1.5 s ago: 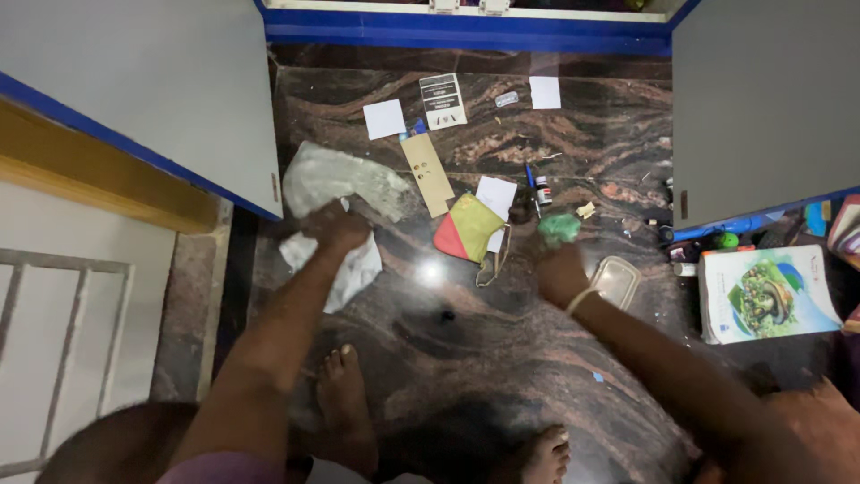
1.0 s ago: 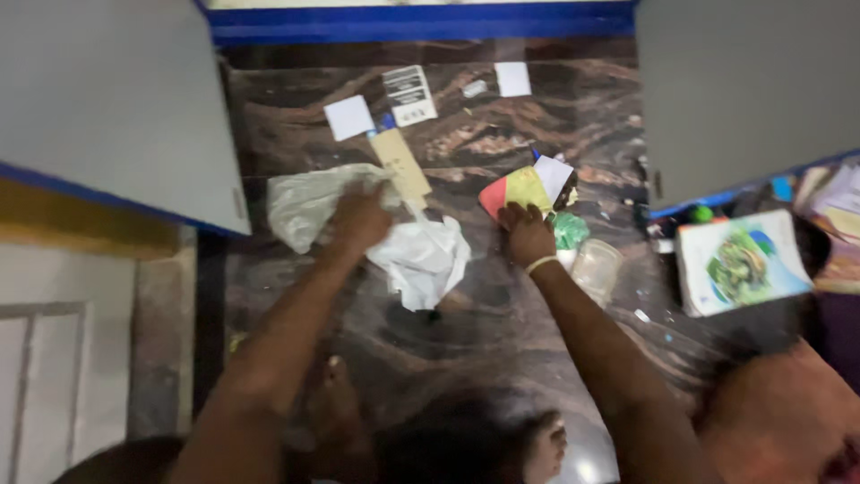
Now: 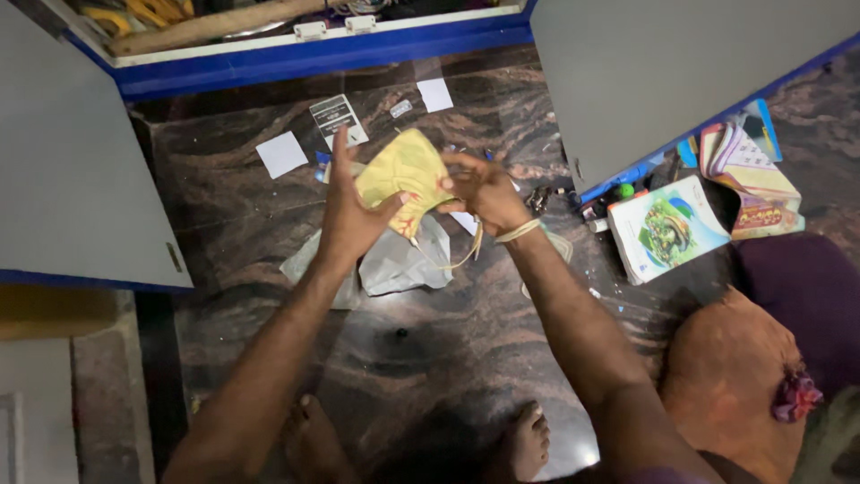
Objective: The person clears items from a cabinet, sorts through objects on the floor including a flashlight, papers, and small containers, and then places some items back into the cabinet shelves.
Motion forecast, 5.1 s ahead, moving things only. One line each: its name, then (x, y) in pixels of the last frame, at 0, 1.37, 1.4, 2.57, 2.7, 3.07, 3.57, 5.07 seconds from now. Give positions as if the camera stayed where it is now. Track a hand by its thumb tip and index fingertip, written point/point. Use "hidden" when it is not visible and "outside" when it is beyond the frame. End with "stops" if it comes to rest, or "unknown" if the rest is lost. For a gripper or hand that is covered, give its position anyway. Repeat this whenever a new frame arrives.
yellow and red cloth pouch: (403, 177) (384, 192) (380, 192) (443, 154) (432, 74) outside hidden hidden
white plastic bag: (406, 261) (406, 261) (406, 261) (406, 261) (406, 261) (406, 261) (406, 261) (522, 214)
clear greenish plastic bag: (317, 269) (317, 269) (317, 269) (317, 269) (317, 269) (317, 269) (317, 269) (390, 215)
left hand: (409, 199)/(350, 130) (360, 157)/(359, 147) (360, 159)/(358, 150) (386, 224)/(366, 195) (388, 217)/(359, 189) (384, 197)/(355, 182) (385, 195)/(360, 181) (356, 196)/(344, 192)
right hand: (444, 181)/(437, 160) (462, 166)/(455, 163) (459, 180)/(448, 172) (467, 142)/(454, 135) (471, 104)/(462, 77) outside outside (517, 201)/(518, 177)

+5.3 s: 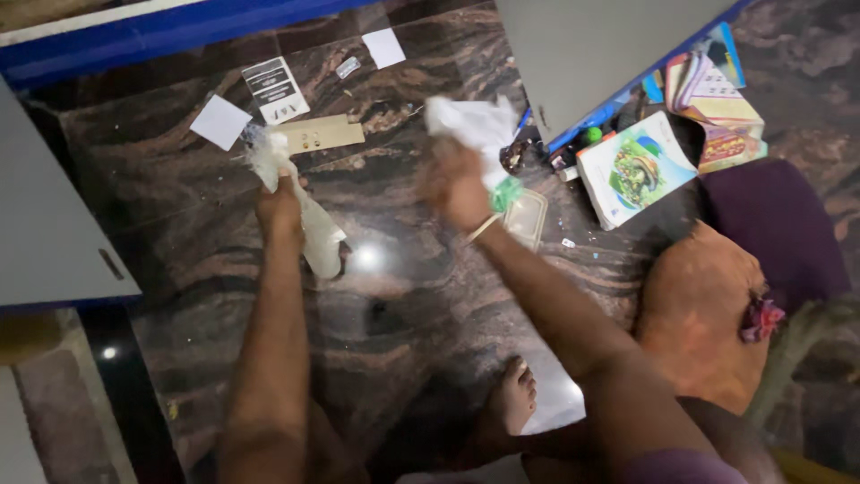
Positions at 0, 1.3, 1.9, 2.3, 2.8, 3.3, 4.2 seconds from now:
white plastic bag: (473, 130) (432, 127) stops
clear greenish plastic bag: (304, 212) (319, 222) (336, 217) (356, 238) (369, 243) (376, 254) (380, 257)
left hand: (286, 171)/(286, 167) (274, 183)/(312, 170) (319, 183)/(333, 184) (352, 202)/(361, 210) (373, 215)/(360, 213) (390, 222)/(372, 212) (395, 227)/(380, 204)
right hand: (423, 186)/(435, 152) (398, 230)/(390, 221) (411, 196)/(400, 177) (560, 141)/(555, 137) (529, 165)/(529, 157) (607, 158)/(618, 142) (596, 143)/(592, 139)

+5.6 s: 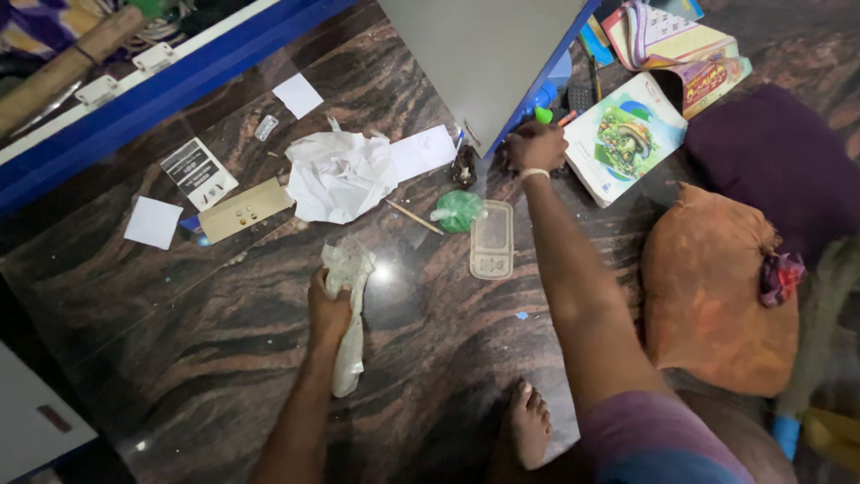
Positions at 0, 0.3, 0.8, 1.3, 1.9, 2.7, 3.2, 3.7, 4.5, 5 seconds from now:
clear greenish plastic bag: (349, 313) (351, 312) (348, 312) (346, 308) (347, 310) (346, 309) (345, 303) (381, 227) (377, 154) (377, 154)
small dark bottle: (511, 151) (543, 111) (571, 90) (540, 110) (538, 108) (529, 122) hidden hidden hidden hidden
left hand: (345, 286)/(325, 267) (345, 285)/(325, 266) (343, 284)/(325, 266) (343, 283)/(325, 271) (342, 283)/(332, 276) (341, 283)/(332, 275) (337, 280)/(331, 267) (341, 271)/(324, 255) (170, 220)/(134, 207) (269, 150)/(270, 145)
right hand: (511, 138)/(521, 133) (548, 112)/(558, 107) (578, 94)/(572, 75) (546, 114)/(543, 93) (549, 115)/(546, 99) (530, 123)/(532, 115) (482, 182)/(477, 186) (394, 215)/(401, 203) (325, 214)/(326, 183) (342, 204)/(355, 175)

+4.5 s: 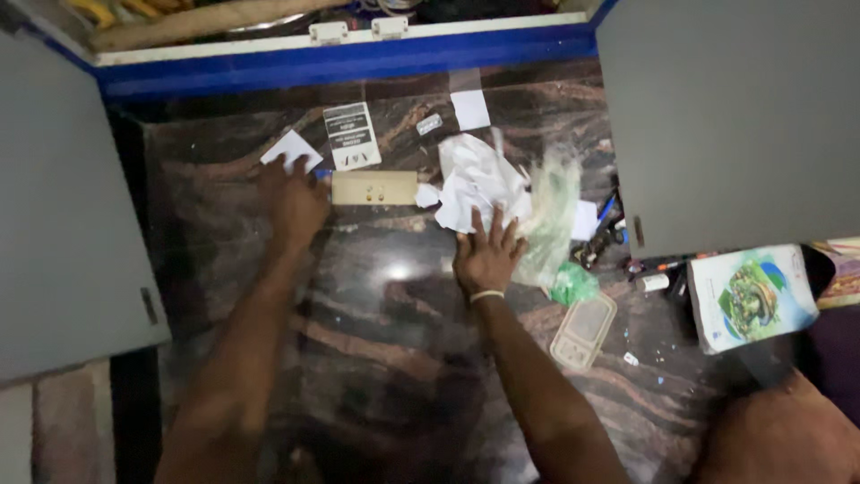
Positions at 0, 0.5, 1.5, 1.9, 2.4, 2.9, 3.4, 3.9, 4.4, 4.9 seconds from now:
white plastic bag: (477, 184) (477, 184) (477, 184) (477, 184) (493, 190) (383, 203) (508, 144) (580, 194) (579, 177) (563, 137)
clear greenish plastic bag: (548, 219) (548, 219) (548, 219) (548, 219) (548, 219) (471, 210) (574, 166) (565, 224) (552, 218) (524, 172)
small green knotted bag: (574, 284) (574, 284) (574, 284) (574, 284) (574, 284) (574, 284) (574, 284) (574, 284) (615, 291) (630, 268)
tan cardboard strip: (372, 188) (372, 188) (372, 188) (422, 194) (418, 216) (453, 195) (490, 172) (511, 175) stops
black and white printed card: (351, 136) (351, 136) (351, 136) (389, 144) (557, 105) stops
white square paper: (292, 149) (292, 149) (292, 149) (353, 163) (471, 140) stops
left hand: (326, 181)/(304, 157) (424, 147)/(424, 142) (403, 206)/(384, 179) (410, 186)/(388, 155) (384, 250)/(359, 224) (366, 249)/(341, 230) (361, 249)/(344, 231) (361, 251)/(345, 232) (367, 244)/(348, 223) (370, 239)/(352, 221)
right hand: (459, 238)/(475, 209) (476, 234)/(502, 213) (475, 233)/(499, 211) (474, 232)/(497, 208) (483, 237)/(500, 218) (412, 242)/(403, 214) (521, 191)/(531, 164) (585, 237)/(595, 219) (544, 291)/(547, 258) (520, 226)/(542, 196)

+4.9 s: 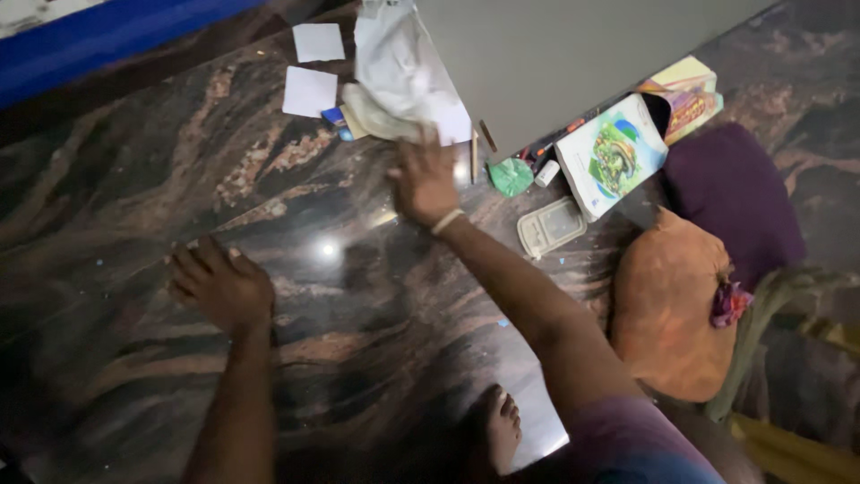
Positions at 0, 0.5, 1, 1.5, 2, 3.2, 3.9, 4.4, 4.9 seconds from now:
white plastic bag: (400, 65) (418, 35) stops
clear greenish plastic bag: (376, 116) (436, 87) (449, 103) stops
small green knotted bag: (511, 176) (511, 176) (511, 176) (511, 176) (493, 190) (370, 306) (384, 304) (314, 311) (397, 248)
clear rectangular plastic lid: (552, 226) (552, 226) (548, 216) (568, 211) stops
tan cardboard strip: (349, 122) (412, 95) (403, 96) stops
left hand: (232, 249)/(202, 236) (230, 247)/(199, 235) (232, 250)/(194, 234) (243, 269)/(199, 246) (250, 278)/(206, 247) (385, 324)/(383, 293) (377, 291)/(368, 269) (256, 268)/(272, 253) (385, 318)/(360, 266)
right hand: (393, 175)/(402, 136) (437, 123)/(440, 95) (485, 216)/(515, 206) (470, 210)/(479, 198) (490, 195)/(505, 179) (478, 177)/(494, 144) (447, 204)/(450, 177) (325, 347)/(296, 306) (430, 225)/(425, 210)

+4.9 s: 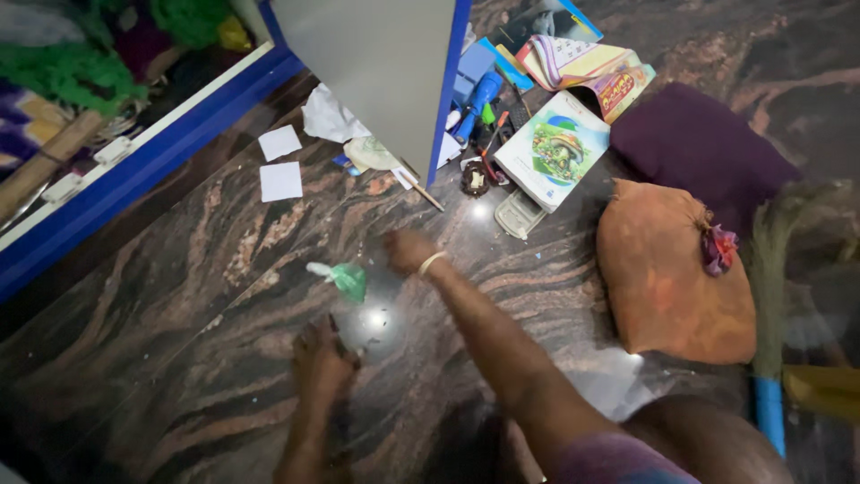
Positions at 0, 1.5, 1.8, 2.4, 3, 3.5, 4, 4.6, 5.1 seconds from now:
long clear plastic case: hidden (541, 139) (447, 256) (244, 319) (132, 332) (91, 341) outside (4, 367) outside
left hand: (359, 349)/(326, 310) (366, 362)/(331, 304) (377, 334)/(350, 297) (274, 312)/(262, 290) (199, 307)/(197, 281) (79, 325)/(70, 300) outside outside outside
right hand: (394, 262)/(389, 251) (559, 151)/(572, 142) (443, 218)/(451, 211) (274, 290)/(290, 224) (203, 378)/(166, 337) (252, 280)/(220, 284) (46, 356)/(38, 300) (79, 316)/(67, 305) (117, 140)/(55, 77)

